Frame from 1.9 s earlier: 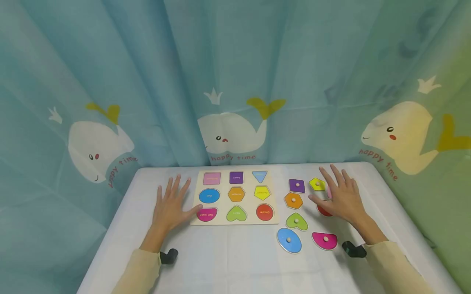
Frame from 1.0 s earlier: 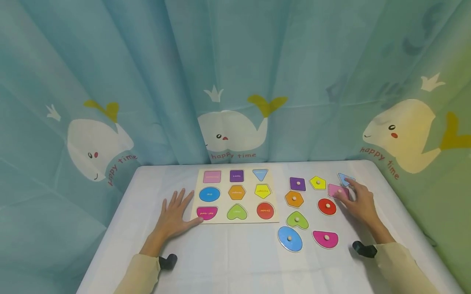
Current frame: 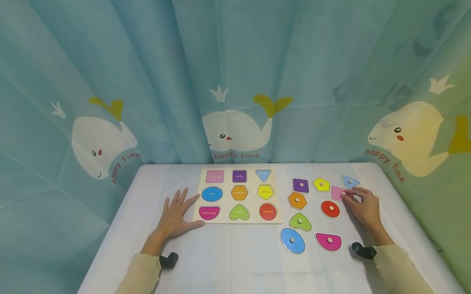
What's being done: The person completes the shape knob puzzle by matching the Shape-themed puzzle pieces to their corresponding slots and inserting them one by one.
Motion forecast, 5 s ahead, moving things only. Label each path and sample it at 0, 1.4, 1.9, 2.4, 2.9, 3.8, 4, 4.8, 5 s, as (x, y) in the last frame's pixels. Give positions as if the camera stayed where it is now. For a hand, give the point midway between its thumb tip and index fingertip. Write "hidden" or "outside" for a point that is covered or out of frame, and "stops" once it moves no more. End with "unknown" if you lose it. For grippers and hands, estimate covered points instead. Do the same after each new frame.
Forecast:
pink rectangle puzzle piece: (342, 194) (334, 183) (309, 171) (275, 165) (239, 172) (215, 177) stops
right hand: (345, 195) (338, 182) (312, 170) (276, 165) (239, 171) (216, 176) stops

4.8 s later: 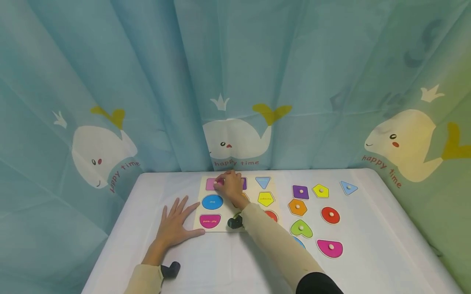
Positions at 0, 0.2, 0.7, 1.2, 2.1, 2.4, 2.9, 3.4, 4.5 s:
purple square puzzle piece: (300, 192) (300, 192) (300, 192) (300, 192) (300, 192) (300, 192) (301, 192) (301, 192) (285, 179)
right hand: (215, 184) (215, 183) (226, 181) (251, 178) (299, 179) (301, 185) (302, 191) (302, 192) (285, 178)

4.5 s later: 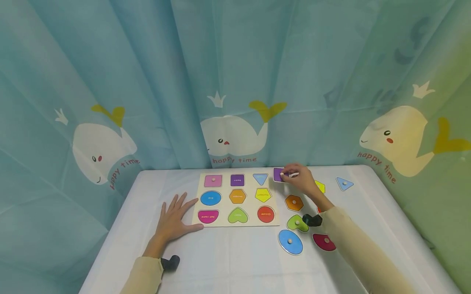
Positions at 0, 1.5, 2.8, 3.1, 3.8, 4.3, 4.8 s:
purple square puzzle piece: (281, 175) (238, 179) stops
right hand: (282, 175) (238, 180) (237, 181) (237, 181) (237, 179) (250, 174) (269, 173)

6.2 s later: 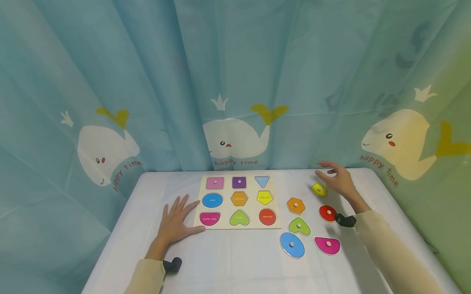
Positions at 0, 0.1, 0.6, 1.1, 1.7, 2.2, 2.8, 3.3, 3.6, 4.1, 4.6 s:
light blue triangle puzzle piece: (346, 187) (346, 187) (346, 187) (346, 186) (345, 185) (346, 185) (346, 185) (346, 185) (345, 182) (331, 172) (310, 167)
right hand: (319, 168) (322, 169) (341, 175) (350, 183) (349, 186) (349, 186) (349, 186) (350, 186) (348, 183) (335, 173) (313, 168)

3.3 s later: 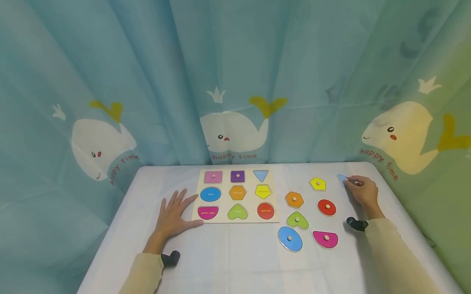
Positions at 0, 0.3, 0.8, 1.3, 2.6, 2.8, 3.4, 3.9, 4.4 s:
light blue triangle puzzle piece: (345, 180) (344, 177) (331, 167) (309, 162) (261, 173) stops
right hand: (349, 181) (348, 178) (334, 167) (312, 163) (264, 172) stops

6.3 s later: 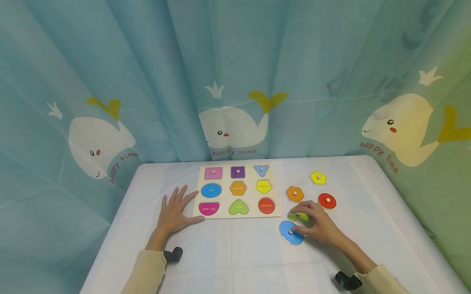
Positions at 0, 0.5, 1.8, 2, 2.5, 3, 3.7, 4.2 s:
blue oval puzzle piece: (291, 233) (291, 232) (291, 219) (290, 212) (280, 195) (268, 184) (244, 177) (226, 181)
right hand: (291, 223) (290, 232) (291, 222) (290, 215) (280, 198) (267, 186) (243, 179) (224, 182)

